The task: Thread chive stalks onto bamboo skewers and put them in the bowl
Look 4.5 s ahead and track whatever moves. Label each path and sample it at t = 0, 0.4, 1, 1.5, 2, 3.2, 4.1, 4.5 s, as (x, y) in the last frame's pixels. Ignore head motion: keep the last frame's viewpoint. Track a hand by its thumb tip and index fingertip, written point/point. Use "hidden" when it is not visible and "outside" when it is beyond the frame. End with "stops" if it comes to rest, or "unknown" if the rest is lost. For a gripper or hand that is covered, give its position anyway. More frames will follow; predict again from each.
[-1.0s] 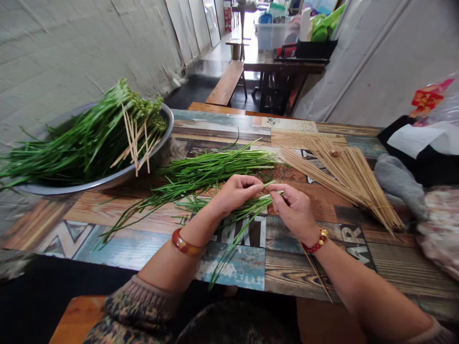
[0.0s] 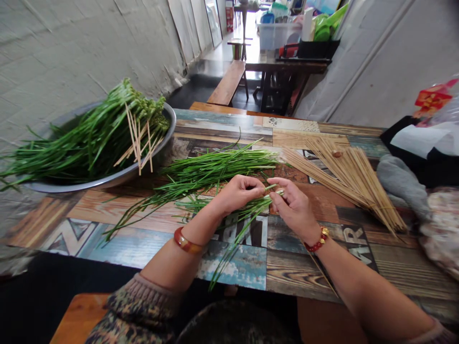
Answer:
bamboo skewer: (305, 246) (300, 244) (295, 232) (299, 243) (302, 241) (309, 243) (335, 259) (321, 258)
small bunch of chives: (246, 211) (246, 207) (240, 198) (244, 208) (243, 204) (248, 204) (267, 223) (259, 216)
left hand: (270, 192)/(264, 201) (270, 196)/(270, 199) (268, 187)/(259, 198) (264, 188)/(265, 191) (240, 172)/(245, 166) (238, 173)/(242, 162) (279, 209)/(278, 196) (260, 227)/(258, 210)
right hand: (271, 194)/(268, 183) (280, 186)/(271, 181) (271, 194)/(268, 177) (270, 191)/(267, 189) (275, 190)/(272, 188) (277, 190)/(269, 188) (301, 197)/(288, 196) (295, 197)/(284, 197)

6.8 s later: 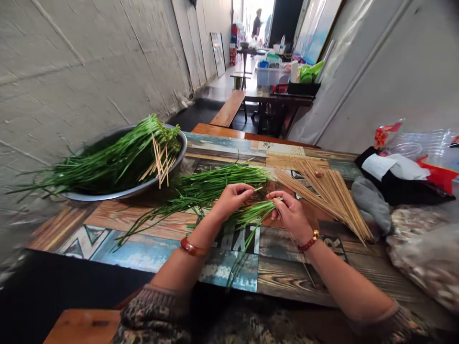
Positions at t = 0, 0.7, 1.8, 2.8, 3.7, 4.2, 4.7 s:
bamboo skewer: (296, 244) (290, 241) (290, 247) stops
chive stalk: (222, 202) (238, 206) (236, 206) (236, 205) (236, 206) stops
left hand: (255, 194)/(257, 194) (264, 198)/(264, 200) (263, 199)/(266, 201) (263, 198)/(266, 201) (263, 199)/(266, 202) stops

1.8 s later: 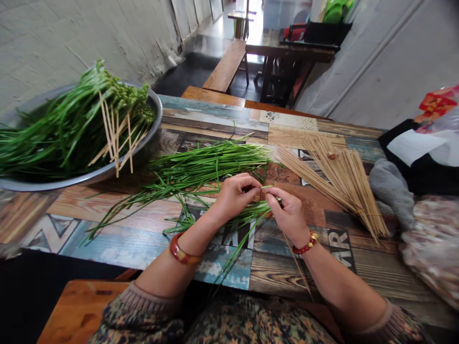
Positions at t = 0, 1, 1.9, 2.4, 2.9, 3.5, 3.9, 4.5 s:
left hand: (260, 189)/(263, 191) (259, 188)/(262, 191) (259, 189)/(262, 192) (258, 189)/(261, 194) (257, 190)/(260, 194) (263, 195)/(266, 199) (263, 201)/(262, 197) (265, 205)/(264, 201)
right hand: (268, 195)/(260, 192) (268, 196)/(260, 191) (268, 196)/(261, 192) (267, 196)/(262, 192) (266, 198)/(265, 188) (271, 193)/(269, 191) (273, 191)/(267, 184) (266, 195)/(265, 192)

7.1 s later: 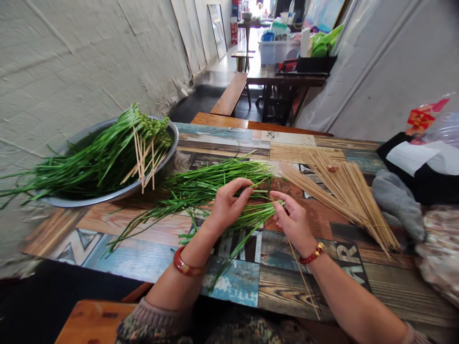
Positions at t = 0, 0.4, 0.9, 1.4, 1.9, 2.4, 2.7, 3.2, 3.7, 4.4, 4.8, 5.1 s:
bamboo skewer: (296, 260) (295, 261) (292, 260) (292, 259) (292, 259) (292, 260) (292, 260) (293, 261) (290, 260) (295, 267) stops
small bunch of chives: (248, 217) (250, 220) (247, 228) (248, 227) (248, 227) (248, 227) (248, 227) (248, 228) (247, 228) (239, 226) (238, 228) (238, 224)
chive stalk: (224, 197) (226, 201) (228, 210) (229, 210) (229, 210) (229, 210) (229, 211) (231, 212) hidden hidden hidden hidden
left hand: (253, 191)/(256, 189) (257, 194)/(260, 197) (260, 198)/(261, 204) (260, 200)/(262, 204) (260, 200)/(261, 205) (260, 201)/(261, 207) (261, 203)/(262, 209) (263, 204)/(263, 212) (264, 205)/(266, 210) (239, 179)/(242, 178) (236, 155)/(236, 155) (237, 157)/(237, 159)
right hand: (274, 202)/(271, 194) (274, 206)/(270, 198) (269, 212)/(264, 205) (271, 212)/(265, 204) (271, 212)/(264, 204) (270, 212)/(264, 204) (271, 212)/(266, 205) (270, 212)/(269, 198) (268, 211)/(268, 204) stops

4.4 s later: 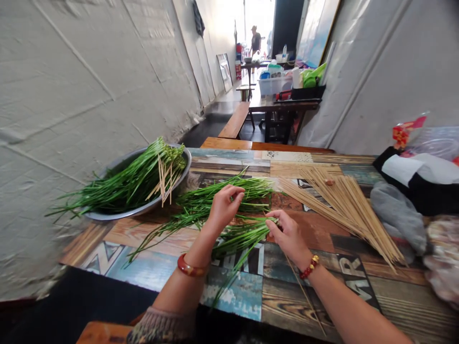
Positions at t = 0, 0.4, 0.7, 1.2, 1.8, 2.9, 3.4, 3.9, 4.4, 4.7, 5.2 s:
bamboo skewer: (297, 277) (299, 281) (300, 279) (303, 273) (301, 274) (304, 279) (302, 273) (297, 267) stops
small bunch of chives: (244, 237) (242, 238) (243, 234) (250, 229) (246, 234) (250, 236) (253, 231) (255, 234) stops
chive stalk: hidden hidden hidden hidden (224, 209) (236, 211) (237, 213) (240, 219) stops
left hand: (243, 193)/(246, 193) (241, 172)/(241, 173) (242, 175)/(242, 177) (244, 195)/(246, 199) (241, 205)/(244, 211) (267, 209)/(266, 212) (267, 206)/(268, 206) (266, 209)/(267, 214) stops
right hand: (268, 221)/(267, 218) (268, 221)/(266, 218) (270, 219)/(267, 217) (275, 214)/(271, 206) (274, 216)/(270, 208) (273, 222)/(267, 215) stops

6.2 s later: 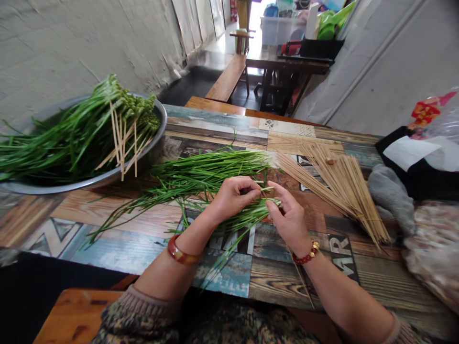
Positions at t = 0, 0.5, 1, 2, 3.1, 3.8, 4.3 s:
bamboo skewer: (291, 251) (290, 253) (289, 252) (289, 239) (282, 222) (285, 221) (290, 238)
small bunch of chives: (243, 216) (243, 216) (243, 216) (235, 207) (239, 206) (237, 213) (238, 213)
left hand: (260, 192)/(261, 197) (260, 193)/(261, 199) (263, 196)/(263, 200) (258, 190)/(254, 192) (270, 189)/(257, 196) (269, 202)/(259, 198) (270, 193)/(253, 200)
right hand: (268, 202)/(268, 185) (267, 203)/(267, 190) (267, 201)/(268, 189) (265, 199)/(261, 204) (268, 197)/(265, 203) (270, 197)/(268, 203) (268, 198)/(267, 208)

